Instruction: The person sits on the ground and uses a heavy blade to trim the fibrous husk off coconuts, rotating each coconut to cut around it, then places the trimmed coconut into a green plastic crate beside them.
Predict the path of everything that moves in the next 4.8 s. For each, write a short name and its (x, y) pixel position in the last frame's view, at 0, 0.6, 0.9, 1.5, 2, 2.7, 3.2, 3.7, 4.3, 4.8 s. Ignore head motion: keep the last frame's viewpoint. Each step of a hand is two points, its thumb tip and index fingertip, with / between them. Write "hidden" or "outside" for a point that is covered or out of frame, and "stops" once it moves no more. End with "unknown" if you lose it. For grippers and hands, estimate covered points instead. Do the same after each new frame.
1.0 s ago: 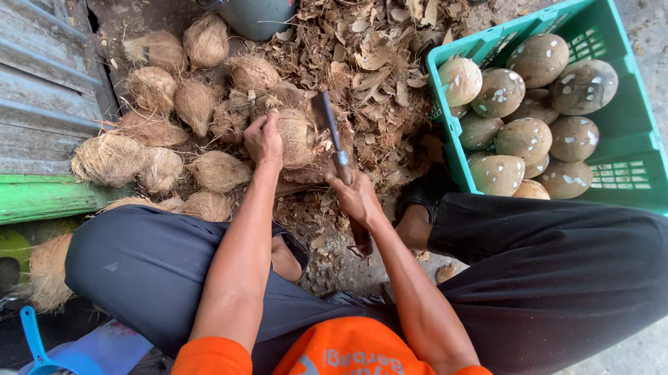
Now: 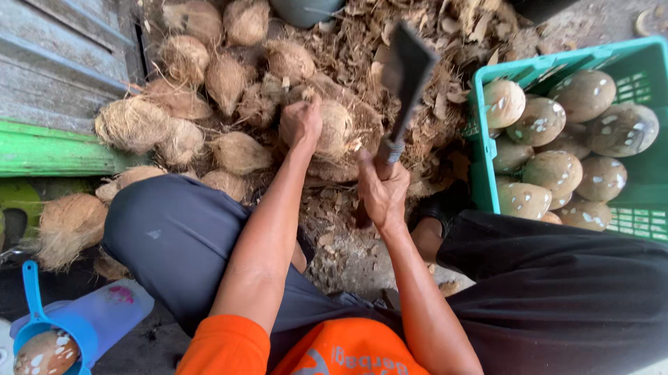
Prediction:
cleaver with wooden handle: (394, 133) (354, 151) (360, 157) (356, 151) (361, 158) (374, 159) (388, 142) (362, 164) (389, 151) (386, 144)
left hand: (314, 96)/(315, 121) (315, 96)/(316, 118) (313, 93)/(314, 118) (317, 99)/(319, 120) (316, 101)/(317, 120) (321, 99)/(322, 117) (316, 97)/(317, 117) (316, 100)/(317, 120) (328, 107)/(321, 102) (320, 95)/(321, 106)
right hand: (358, 162)/(364, 186) (342, 169)/(356, 188) (348, 166)/(353, 182) (347, 168)/(355, 185) (352, 170)/(357, 185) (359, 171)/(366, 189) (362, 169)/(364, 184) (354, 174)/(355, 188) (369, 169)/(376, 175) (370, 161)/(374, 179)

